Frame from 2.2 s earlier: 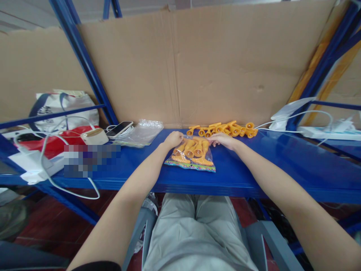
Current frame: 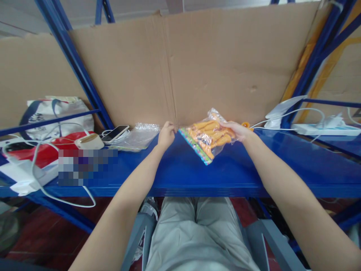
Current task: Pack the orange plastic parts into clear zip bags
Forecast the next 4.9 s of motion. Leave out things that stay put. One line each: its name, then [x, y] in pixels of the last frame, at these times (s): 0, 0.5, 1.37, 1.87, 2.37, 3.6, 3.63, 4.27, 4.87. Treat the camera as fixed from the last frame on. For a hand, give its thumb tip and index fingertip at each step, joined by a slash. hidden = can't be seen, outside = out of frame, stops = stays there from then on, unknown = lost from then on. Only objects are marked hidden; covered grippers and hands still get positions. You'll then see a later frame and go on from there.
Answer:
clear zip bag full of orange parts: [208, 136] [274, 119] [285, 136] [285, 137] hidden [282, 136] stops
clear zip bag with colorful header: hidden hidden hidden hidden hidden [141, 136] [141, 136] [153, 128] [165, 119]
left hand: [171, 130]/[176, 134] [172, 133]/[177, 136] [173, 133]/[178, 137] [173, 134]/[179, 137] [173, 135]/[179, 137] [157, 143]/[153, 140] [158, 143]/[153, 140] unknown
right hand: [217, 124]/[212, 127] [287, 125]/[283, 122] [285, 135]/[290, 136] [255, 130]/[264, 125] unknown

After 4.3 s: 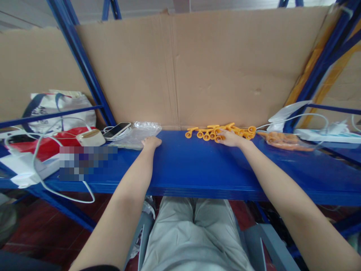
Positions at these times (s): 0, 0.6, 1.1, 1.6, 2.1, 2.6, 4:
clear zip bag with colorful header: [155, 126] [168, 118] [193, 140] [191, 141] [188, 140] [188, 140] [182, 140]
orange plastic horn-shaped part: hidden hidden hidden hidden hidden [220, 136] [205, 139]
right hand: [217, 140]/[215, 137] [217, 140]/[215, 137] [217, 140]/[215, 139] [217, 140]/[215, 138] [215, 136]/[214, 131] [215, 136]/[216, 131] [211, 134]/[213, 132]

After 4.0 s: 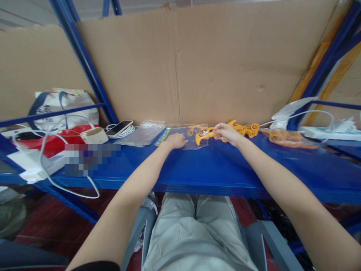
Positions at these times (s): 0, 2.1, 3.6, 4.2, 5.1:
clear zip bag with colorful header: [184, 138] [195, 139] [197, 143] [195, 146] [187, 142]
orange plastic horn-shaped part: [206, 136] [189, 140] [186, 148] [187, 150] [177, 147]
right hand: [213, 132]/[215, 130] [198, 143]/[199, 141] [197, 150]/[193, 147] [197, 149]/[192, 147] [214, 137]/[204, 130]

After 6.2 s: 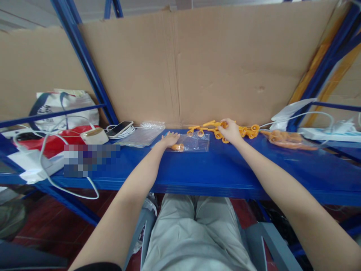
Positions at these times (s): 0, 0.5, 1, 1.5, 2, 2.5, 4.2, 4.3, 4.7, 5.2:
clear zip bag with colorful header: [186, 143] [186, 143] [198, 149] [199, 148] [197, 146] [193, 143] [189, 143] stops
orange plastic horn-shaped part: [216, 124] [205, 141] [201, 142] [196, 140] [195, 140] [184, 140] stops
orange plastic horn-shaped part: hidden hidden hidden hidden hidden [218, 130] [216, 144] [217, 146] [217, 146] [208, 140]
left hand: [179, 134]/[177, 133] [179, 133]/[178, 133] [191, 133]/[193, 139] [188, 126]/[195, 130] [196, 140]/[196, 137] [186, 138]/[186, 136] stops
right hand: [220, 127]/[219, 123] [208, 137]/[208, 137] [203, 145]/[207, 147] [202, 144]/[198, 137] [203, 143]/[198, 138] [220, 128]/[215, 128] [207, 136]/[206, 128] [205, 140]/[204, 133] [217, 148]/[222, 149] [211, 142]/[212, 144]

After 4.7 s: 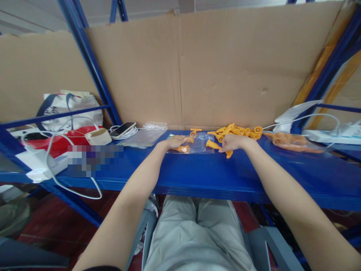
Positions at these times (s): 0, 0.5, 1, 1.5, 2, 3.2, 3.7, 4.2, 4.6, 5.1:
clear zip bag with colorful header: [191, 144] [191, 146] [192, 149] [191, 152] hidden [195, 146] stops
orange plastic horn-shaped part: [219, 148] [211, 141] [208, 146] [207, 148] [205, 148] [199, 141] [200, 141] [197, 139] stops
right hand: [220, 149]/[224, 151] [214, 144]/[215, 145] [211, 148]/[213, 149] [209, 150]/[211, 150] [206, 149]/[209, 150] [204, 143]/[207, 138] [205, 139]/[207, 140] [204, 142]/[207, 137] [205, 144]/[205, 140] [205, 144]/[203, 141]

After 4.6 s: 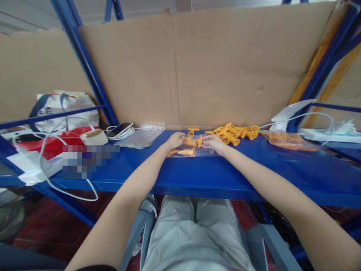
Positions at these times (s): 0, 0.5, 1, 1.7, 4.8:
orange plastic horn-shaped part: [192, 131] [192, 131] [192, 131] [194, 123] [199, 145]
right hand: [202, 143]/[202, 140] [202, 143]/[200, 141] [200, 128]/[196, 128] [192, 126]/[193, 125] [204, 148]/[208, 152]

